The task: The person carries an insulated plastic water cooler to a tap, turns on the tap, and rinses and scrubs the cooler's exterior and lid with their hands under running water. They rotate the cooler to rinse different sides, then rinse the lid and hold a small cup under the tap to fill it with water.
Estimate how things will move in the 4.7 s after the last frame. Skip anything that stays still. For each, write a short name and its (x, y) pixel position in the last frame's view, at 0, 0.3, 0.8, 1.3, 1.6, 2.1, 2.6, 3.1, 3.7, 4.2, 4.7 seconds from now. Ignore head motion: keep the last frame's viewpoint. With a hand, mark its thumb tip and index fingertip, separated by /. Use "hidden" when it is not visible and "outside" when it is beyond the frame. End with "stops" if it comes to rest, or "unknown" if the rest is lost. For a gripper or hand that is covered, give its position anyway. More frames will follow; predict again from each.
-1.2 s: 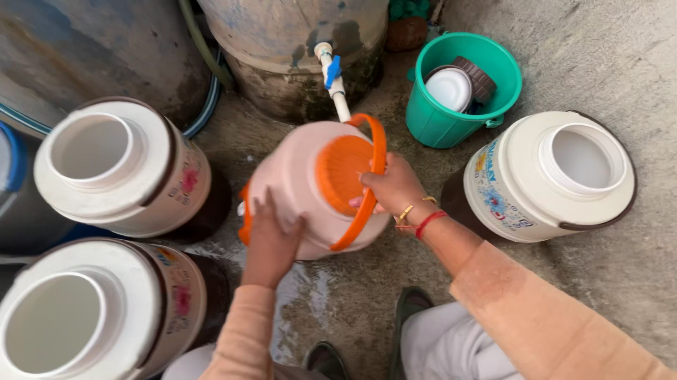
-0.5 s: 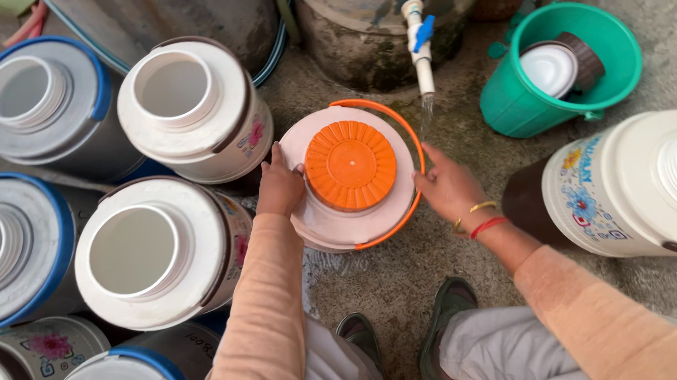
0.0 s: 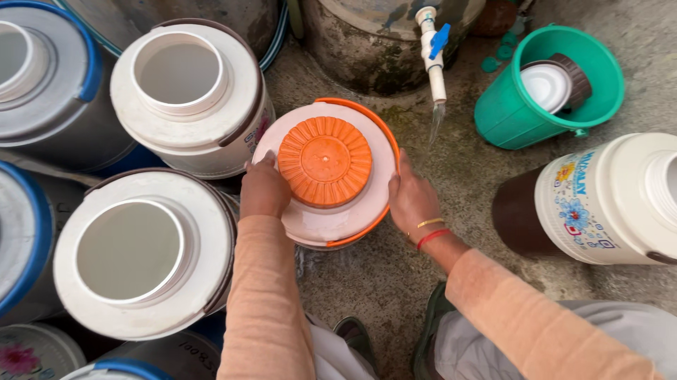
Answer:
pink water cooler with orange handle: (324, 177) (351, 167) stops
orange screw lid with white underside: (325, 161) (354, 150) (361, 149) (356, 150) (356, 147) (355, 150) (360, 148) (355, 148) (474, 136) (433, 153) (422, 137)
left hand: (275, 169)/(273, 156) (307, 186)/(286, 171) (335, 215)/(286, 141) (346, 223)/(284, 145) (346, 222)/(282, 146) (347, 220)/(284, 145) (348, 223)/(284, 144) (351, 220)/(286, 143) (367, 198)/(303, 122) (351, 163)/(304, 132) (342, 165)/(314, 131)
right hand: (394, 175)/(406, 146) (414, 135)/(415, 110) (406, 122)/(418, 114) (313, 142)/(380, 101) (304, 156)/(372, 99) (372, 198)/(308, 135) (318, 156)/(359, 84) (376, 197)/(309, 135) (511, 138)/(471, 87) (448, 144)/(442, 139) (436, 122)/(429, 118)

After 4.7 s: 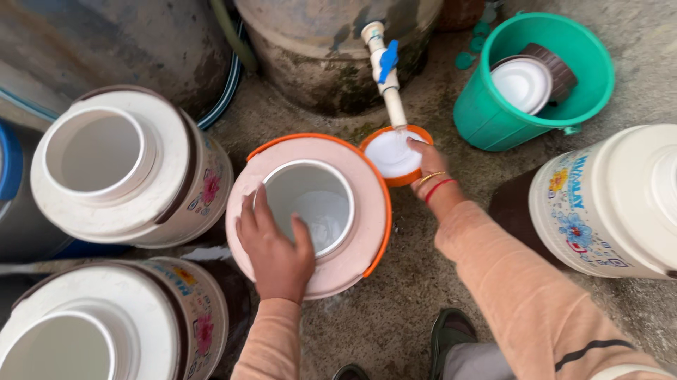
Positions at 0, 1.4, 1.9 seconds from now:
left hand: (296, 218)/(258, 187) (276, 222)/(269, 209) (274, 223)/(270, 211)
right hand: (408, 137)/(402, 133) (422, 144)/(415, 139) (421, 147)/(415, 141)

